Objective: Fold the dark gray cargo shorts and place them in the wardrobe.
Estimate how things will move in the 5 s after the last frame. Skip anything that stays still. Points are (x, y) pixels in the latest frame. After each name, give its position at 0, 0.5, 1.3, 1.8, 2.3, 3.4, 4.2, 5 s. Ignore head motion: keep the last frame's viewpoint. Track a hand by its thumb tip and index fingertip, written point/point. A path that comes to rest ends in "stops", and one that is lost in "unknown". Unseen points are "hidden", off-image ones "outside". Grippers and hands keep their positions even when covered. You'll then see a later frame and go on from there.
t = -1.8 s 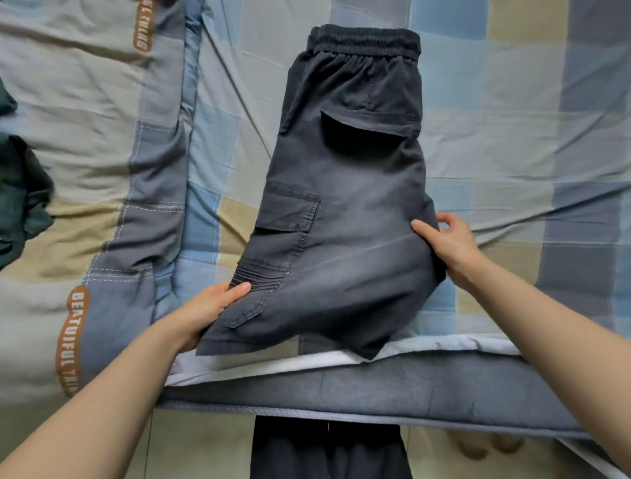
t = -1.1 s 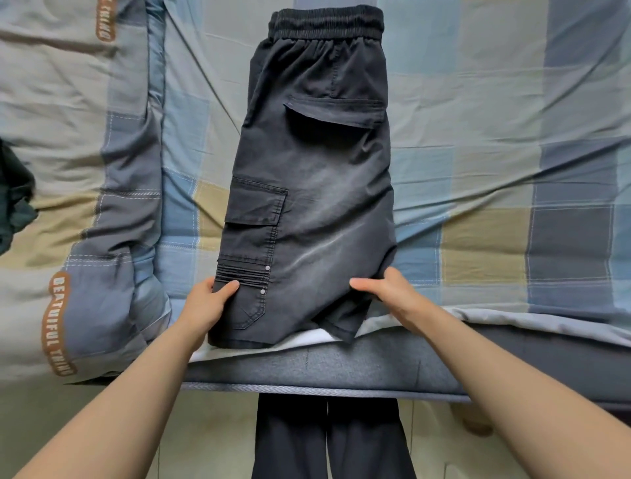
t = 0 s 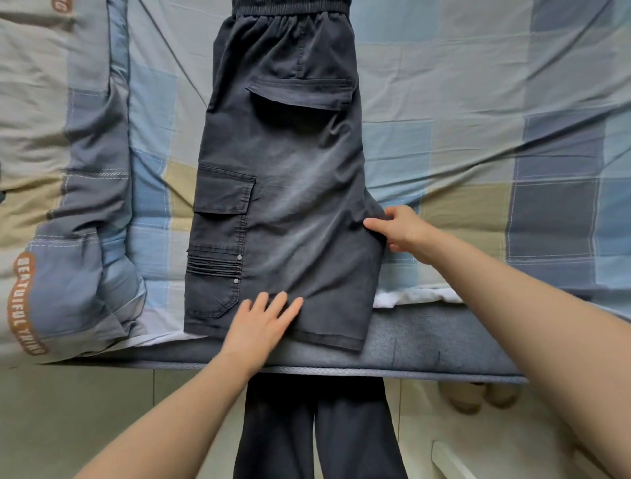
dark gray cargo shorts: (284, 173) (285, 172) (273, 172) (272, 171) (277, 173) (283, 209) (285, 205) (298, 297)
left hand: (262, 336)/(288, 304) (352, 327)/(360, 310) (315, 319)/(310, 318) (238, 329)/(251, 319) (195, 261)/(236, 252) (229, 299)/(226, 298) (207, 251)/(241, 241) (231, 331)/(253, 320)
right hand: (364, 222)/(371, 226) (369, 199)/(378, 210) (327, 199)/(331, 201) (321, 262)/(293, 249) (328, 266)/(291, 258) (360, 268)/(363, 284) (351, 243)/(320, 240) (383, 287)/(368, 278)

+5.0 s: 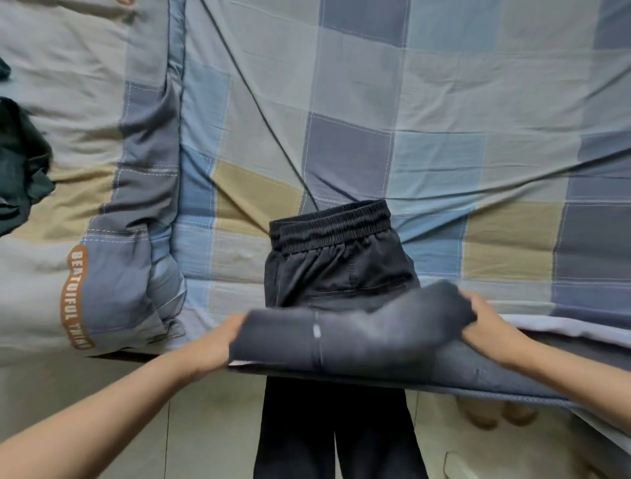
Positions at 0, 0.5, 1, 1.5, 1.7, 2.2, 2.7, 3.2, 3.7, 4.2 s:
dark gray cargo shorts: (345, 306) (338, 251) (338, 255) (475, 340) hidden hidden hidden hidden hidden hidden
left hand: (276, 337)/(297, 327) (268, 277)/(280, 278) (280, 251)/(269, 252) (300, 312)/(255, 275) unknown
right hand: (436, 302)/(420, 292) (412, 234)/(406, 235) (401, 233)/(407, 230) (621, 291)/outside unknown

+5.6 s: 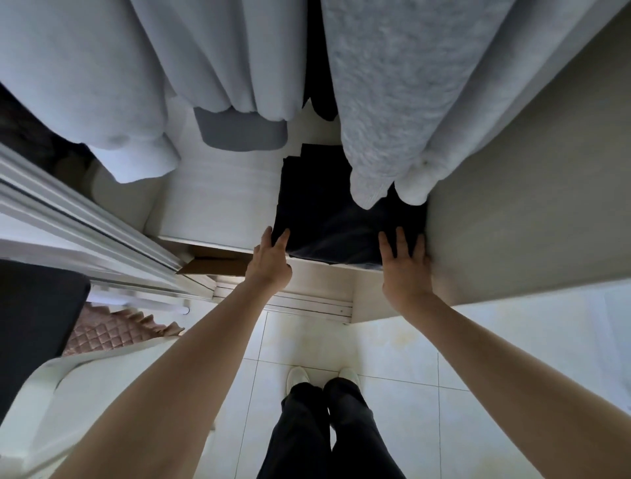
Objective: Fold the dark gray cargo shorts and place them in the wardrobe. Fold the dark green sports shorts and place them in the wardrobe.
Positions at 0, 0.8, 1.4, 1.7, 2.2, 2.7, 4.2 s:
dark gray cargo shorts: (343, 215) (400, 262) hidden hidden hidden hidden hidden
left hand: (280, 265)/(285, 228) outside/(262, 478) outside outside outside outside unknown
right hand: (391, 272)/(386, 230) (307, 433)/(274, 396) outside outside outside outside unknown

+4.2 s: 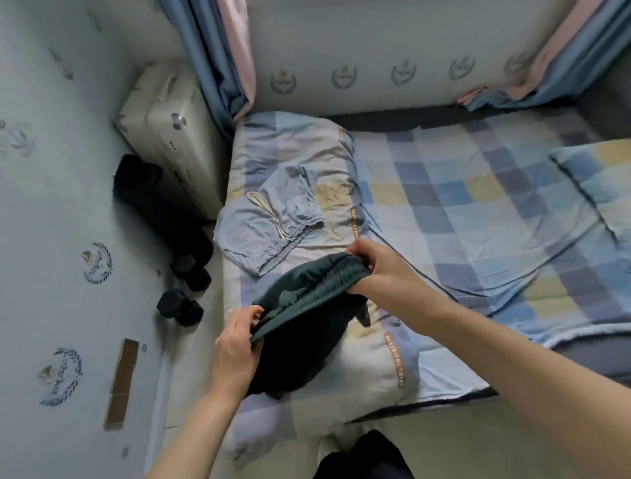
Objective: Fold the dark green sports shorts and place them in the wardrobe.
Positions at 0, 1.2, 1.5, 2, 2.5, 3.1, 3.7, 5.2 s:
dark green sports shorts: (301, 326) outside outside outside outside outside (605, 275) (477, 281)
left hand: (263, 335)/(265, 313) (579, 342)/(497, 320) outside/(620, 370) outside (611, 207)/(629, 194) (619, 227)/outside (516, 209)/(513, 212) (487, 297)/(477, 287)
right hand: (346, 285)/(347, 272) outside outside outside outside outside outside (538, 263)/(542, 256)

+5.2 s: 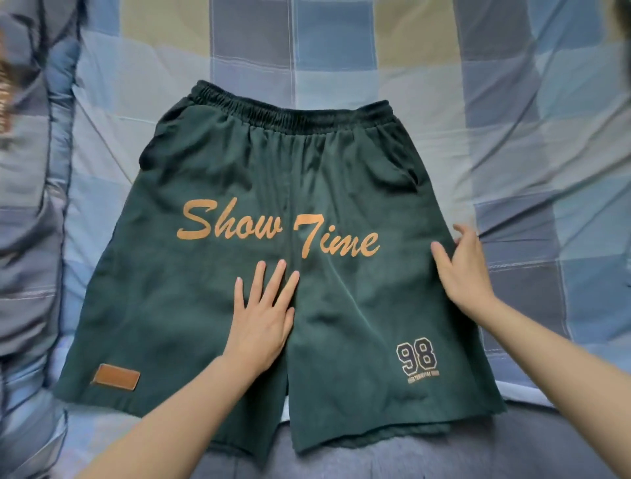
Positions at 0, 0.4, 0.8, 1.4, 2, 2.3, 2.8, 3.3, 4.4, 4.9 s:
dark green sports shorts: (288, 267) (286, 268) (264, 270) (235, 279) (207, 267) (198, 268) (220, 257) (234, 255) (227, 289) (236, 291)
left hand: (288, 309)/(289, 276) (313, 375)/(308, 334) (374, 332)/(376, 333) (265, 384)/(269, 381) (69, 361)/(66, 367) (69, 377)/(63, 357) (91, 357)/(95, 348) (142, 382)/(134, 393) (300, 437)/(292, 409) (320, 457)/(333, 461)
right hand: (436, 244)/(456, 227) (459, 351)/(453, 339) (423, 322)/(409, 326) (356, 114)/(362, 121) (187, 57)/(187, 62) (174, 65)/(172, 78) (273, 233)/(278, 234) (296, 326)/(329, 328) (351, 374)/(366, 339) (370, 329)/(356, 320)

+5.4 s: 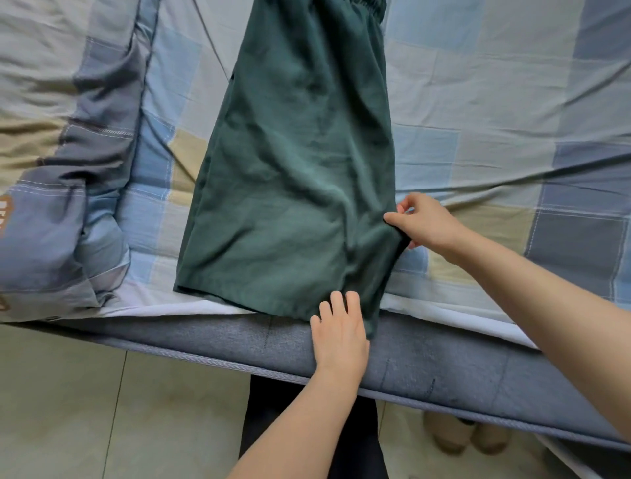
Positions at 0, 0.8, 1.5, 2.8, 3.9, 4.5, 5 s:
dark green sports shorts: (301, 173) (284, 151) (294, 157) (299, 180) (305, 212) (299, 218) (295, 235)
left hand: (367, 357)/(350, 311) (288, 313)/(286, 325) (197, 220)/(243, 220) (184, 246)/(202, 224) (218, 191)/(230, 196) (225, 200)/(213, 199) (213, 210)/(209, 210)
right hand: (386, 214)/(396, 217) (336, 194)/(335, 179) (327, 250)/(303, 243) (400, 237)/(389, 220) (384, 189)/(364, 199) (380, 191)/(395, 178) (372, 212)/(383, 194)

